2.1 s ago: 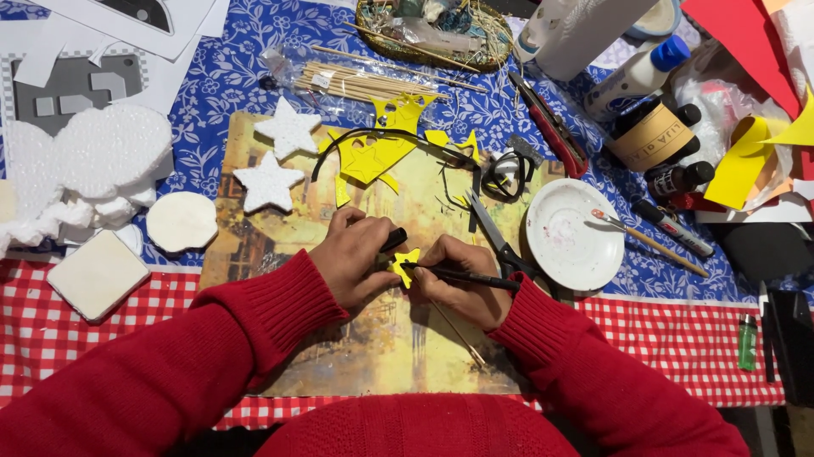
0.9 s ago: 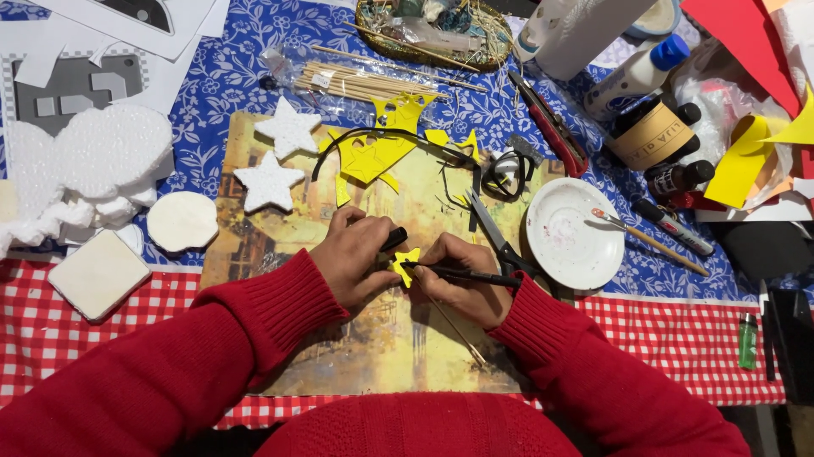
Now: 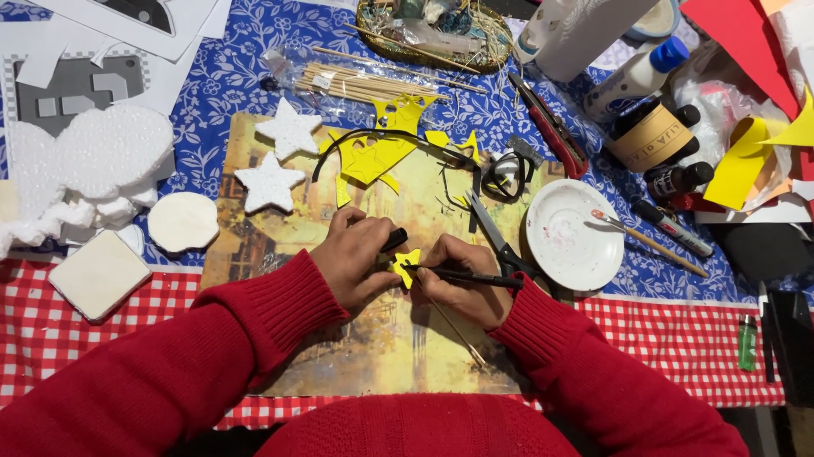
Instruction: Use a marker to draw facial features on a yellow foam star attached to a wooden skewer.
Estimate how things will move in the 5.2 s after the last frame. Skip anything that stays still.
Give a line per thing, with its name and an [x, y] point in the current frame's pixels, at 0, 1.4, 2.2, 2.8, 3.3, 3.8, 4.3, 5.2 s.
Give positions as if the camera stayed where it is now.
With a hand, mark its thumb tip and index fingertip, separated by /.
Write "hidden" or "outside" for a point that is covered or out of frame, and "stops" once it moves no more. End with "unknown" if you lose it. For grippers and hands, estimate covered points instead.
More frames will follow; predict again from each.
black marker pen: [466, 275] [468, 274] [469, 270] [470, 270] [471, 271] [469, 270] [471, 271] [521, 263]
right hand: [422, 273]/[430, 274] [427, 273]/[435, 275] [426, 269]/[436, 270] [426, 268]/[435, 271] [428, 271]/[437, 269] [425, 267]/[437, 269] [428, 270]/[437, 271] [496, 242]/[486, 233]

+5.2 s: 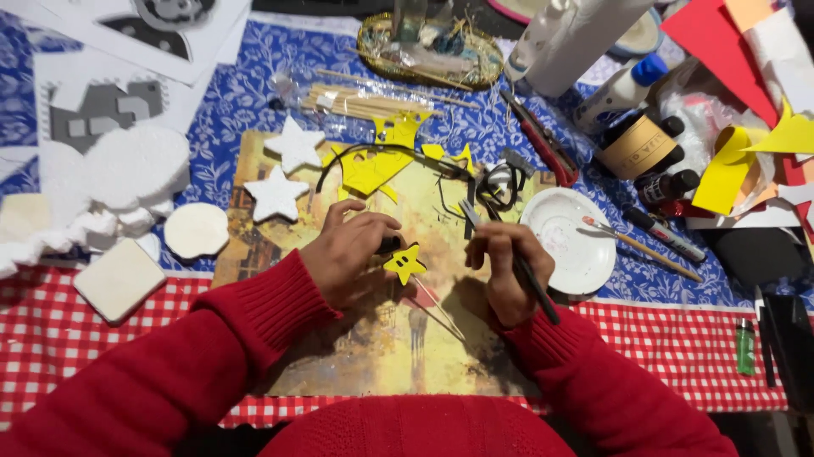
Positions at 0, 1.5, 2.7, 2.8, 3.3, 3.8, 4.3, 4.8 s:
yellow foam star on a wooden skewer: [404, 263] [458, 225] [440, 279] [437, 282] [436, 301] stops
black marker pen: [514, 264] [526, 315] [521, 288] [516, 281] [514, 296] [512, 298] [505, 302] [504, 301]
black marker cap: [390, 244] [417, 252] [447, 349] [445, 352] [438, 367] stops
left hand: [392, 275]/[392, 245] [453, 276]/[431, 262] [425, 353]/[435, 326] [424, 354]/[434, 327] [422, 361]/[425, 339] stops
right hand: [489, 244]/[479, 235] [469, 301]/[489, 288] [465, 284]/[469, 275] [463, 282]/[464, 272] [461, 309]/[463, 299] [458, 313]/[461, 303] [452, 314]/[455, 303] [452, 315]/[455, 304]

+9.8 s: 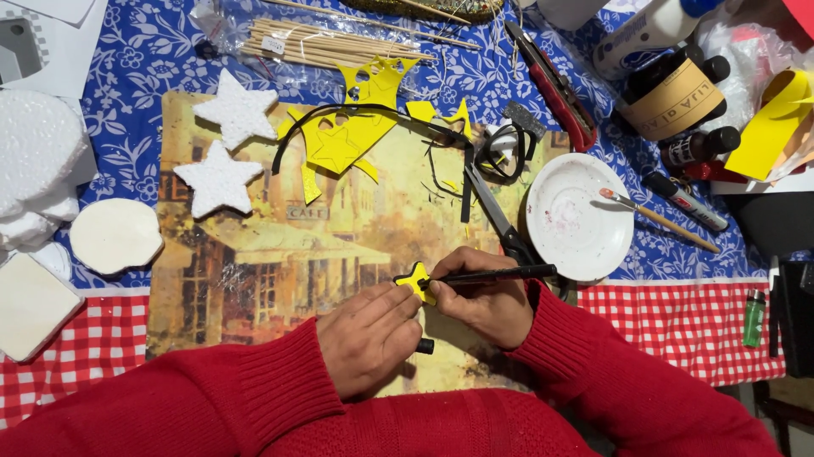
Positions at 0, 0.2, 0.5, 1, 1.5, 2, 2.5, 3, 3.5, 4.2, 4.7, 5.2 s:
black marker pen: [491, 275] [491, 274] [491, 274] [516, 283] [500, 279] stops
right hand: [434, 290]/[439, 279] [435, 290]/[439, 278] [435, 289]/[440, 278] [457, 288]/[462, 279] [441, 290]/[444, 282] stops

